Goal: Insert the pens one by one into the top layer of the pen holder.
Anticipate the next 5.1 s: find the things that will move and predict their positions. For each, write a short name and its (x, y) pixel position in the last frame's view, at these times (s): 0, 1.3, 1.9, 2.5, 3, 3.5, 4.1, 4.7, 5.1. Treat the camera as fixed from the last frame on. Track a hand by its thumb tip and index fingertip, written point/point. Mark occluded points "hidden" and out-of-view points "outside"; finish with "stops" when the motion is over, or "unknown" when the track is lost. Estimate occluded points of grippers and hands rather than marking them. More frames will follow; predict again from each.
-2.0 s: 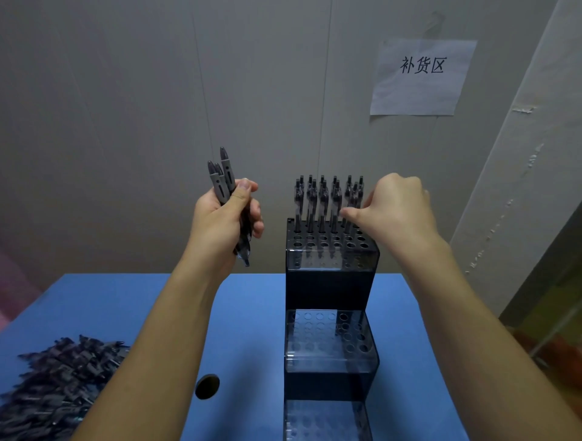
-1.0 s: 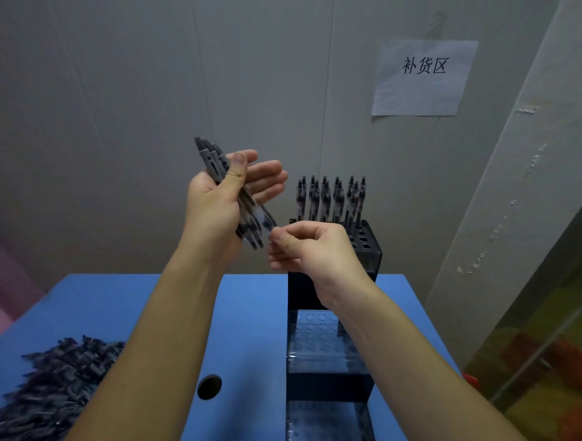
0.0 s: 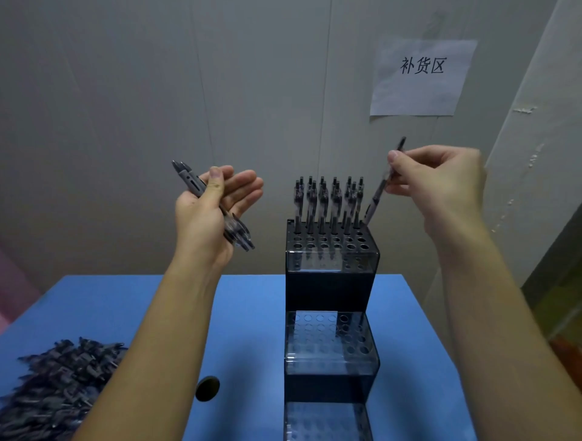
bunch of black pens: (214, 206) (225, 208) (237, 196) hidden hidden hidden hidden hidden hidden
black gel pen: (384, 183) (369, 201) (373, 194) stops
black gel pen: hidden hidden hidden (311, 200) (313, 188) (298, 213) (299, 204) hidden hidden
black gel pen: hidden hidden hidden (203, 192) (208, 204) (211, 209) (228, 204) (332, 205) (329, 191)
left hand: (216, 172)/(233, 176) (235, 175)/(251, 181) (250, 162)/(267, 169) (206, 154)/(225, 157) (212, 168)/(230, 170) (216, 173)/(234, 176) (238, 171)/(256, 176) (222, 180)/(234, 183) (256, 206)/(255, 213)
right hand: (391, 156)/(391, 163) (359, 205)/(382, 218) (264, 241)/(259, 244) (347, 200)/(344, 200) (318, 171)/(322, 167) (289, 203)/(299, 207) (251, 246)/(257, 242) (345, 195)/(351, 193) (333, 169)/(336, 176)

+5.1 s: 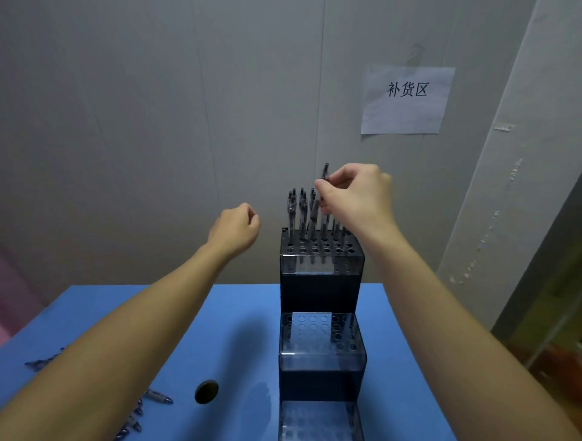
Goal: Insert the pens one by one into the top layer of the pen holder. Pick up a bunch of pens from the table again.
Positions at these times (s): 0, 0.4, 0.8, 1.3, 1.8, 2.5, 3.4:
black gel pen: (350, 200) (350, 200) (355, 210) (357, 210) (355, 210) (354, 213) hidden
black gel pen: (317, 200) (302, 216) (302, 215) hidden hidden hidden hidden
left hand: (254, 216)/(253, 222) (257, 226)/(252, 231) (252, 230)/(249, 235) (248, 235)/(246, 240) (246, 236)/(244, 241) (245, 240)/(243, 246) (136, 258)/(136, 262)
right hand: (320, 181)/(323, 187) (305, 210)/(312, 222) (357, 196)/(367, 213) (353, 191)/(360, 209) (347, 192)/(361, 196) (350, 210)/(357, 206) (195, 262)/(197, 247)

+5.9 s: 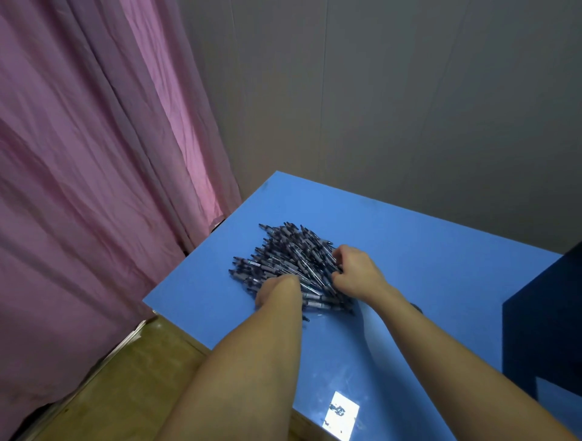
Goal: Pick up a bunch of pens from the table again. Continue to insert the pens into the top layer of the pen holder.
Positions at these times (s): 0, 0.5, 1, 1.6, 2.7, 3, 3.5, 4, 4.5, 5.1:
bunch of black pens: (268, 277) (263, 278) (261, 244) (342, 212) outside outside outside outside outside outside
left hand: (289, 279)/(281, 286) (265, 274)/(256, 285) (257, 230)/(258, 238) (367, 213)/(357, 221) outside outside outside outside outside outside
right hand: (339, 274)/(337, 256) (340, 267)/(337, 251) (350, 247)/(341, 235) (431, 247)/(424, 228) outside outside outside outside outside outside

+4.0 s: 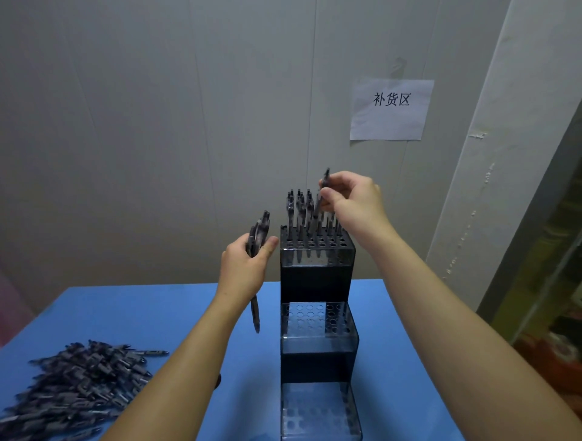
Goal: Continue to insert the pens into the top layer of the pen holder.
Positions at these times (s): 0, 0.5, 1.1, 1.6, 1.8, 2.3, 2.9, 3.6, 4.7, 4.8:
bunch of black pens: (256, 252) (253, 252) (260, 248) (274, 248) (275, 248) (269, 255) (263, 249) (267, 251) (268, 258) (268, 258)
black gel pen: (320, 198) (309, 217) (300, 225) hidden hidden hidden hidden hidden hidden hidden
black gel pen: hidden hidden hidden (284, 232) (286, 231) (309, 204) (330, 202) (320, 220) hidden hidden
left hand: (274, 236)/(262, 256) (271, 237)/(260, 256) (280, 237)/(268, 254) (294, 232)/(285, 244) (295, 232)/(283, 246) (295, 236)/(281, 250) (284, 231)/(269, 248) (290, 232)/(276, 248) (291, 232)/(281, 247) (292, 232)/(282, 247)
right hand: (327, 192)/(321, 186) (311, 210)/(310, 203) (293, 219)/(311, 223) (277, 217)/(293, 232) (290, 218)/(295, 228) (325, 189)/(321, 195) (327, 190)/(334, 191) (305, 220)/(318, 216) (339, 189)/(343, 183) (338, 195)/(341, 188)

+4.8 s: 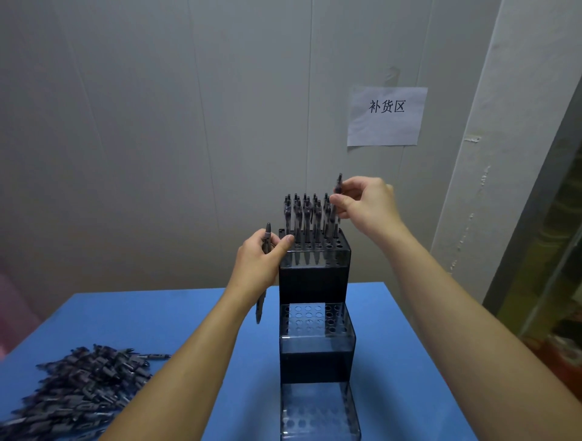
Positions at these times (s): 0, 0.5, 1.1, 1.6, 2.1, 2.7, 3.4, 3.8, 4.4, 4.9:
bunch of black pens: (266, 259) (264, 260) (277, 260) hidden hidden hidden hidden hidden hidden hidden
black gel pen: (335, 206) (327, 224) hidden hidden hidden hidden hidden hidden hidden hidden
black gel pen: hidden hidden (282, 242) (295, 221) (298, 206) (334, 191) (343, 209) (340, 218) (341, 218) (338, 223)
black gel pen: hidden hidden hidden (267, 287) (272, 280) (259, 279) (261, 276) (254, 269) stops
left hand: (289, 234)/(279, 249) (291, 235)/(279, 251) (306, 244)/(300, 230) (296, 246)/(292, 249) (299, 233)/(300, 234) (284, 240)/(281, 233) (284, 237)/(281, 232) (268, 221)/(278, 230) stops
right hand: (332, 198)/(335, 192) (321, 221)/(331, 218) (276, 233)/(281, 230) (302, 193)/(307, 200) (286, 233)/(289, 231) (353, 212)/(356, 211) (343, 198)/(345, 204) (337, 210)/(350, 227) (339, 214)/(350, 230) (341, 223)/(350, 232)

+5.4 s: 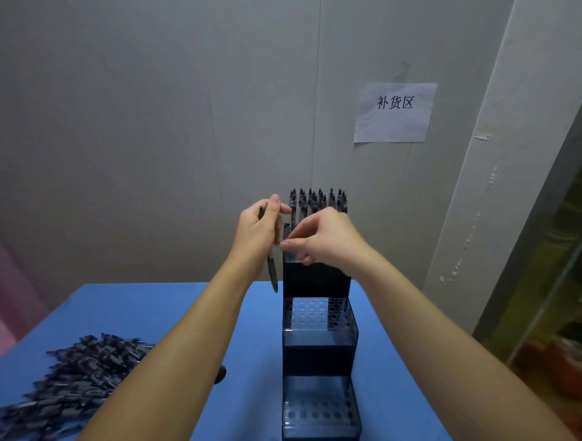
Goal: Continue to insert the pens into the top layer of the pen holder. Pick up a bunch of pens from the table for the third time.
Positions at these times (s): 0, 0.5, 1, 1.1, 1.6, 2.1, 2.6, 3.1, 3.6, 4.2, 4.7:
black gel pen: (269, 250) (285, 238) (312, 195) (308, 202) hidden hidden hidden hidden hidden hidden hidden
bunch of black pens: hidden hidden hidden hidden hidden hidden hidden hidden (12, 426) (50, 406) (45, 405)
left hand: (275, 197)/(288, 214) (260, 186)/(277, 195) (238, 246)/(235, 252) (235, 253)/(230, 258) (237, 264)/(233, 268) (228, 269)/(224, 272) (164, 306)/(159, 309) outside outside (56, 390)/(53, 405) (34, 395)/(26, 408)
right hand: (279, 245)/(287, 243) (284, 236)/(285, 231) (307, 190)/(310, 197) (302, 193)/(307, 203) (289, 222)/(303, 227) (280, 219)/(299, 231) (213, 323)/(221, 304) (126, 432)/(131, 418) (97, 410)/(97, 397) (111, 366)/(110, 355) (112, 360)/(110, 349)

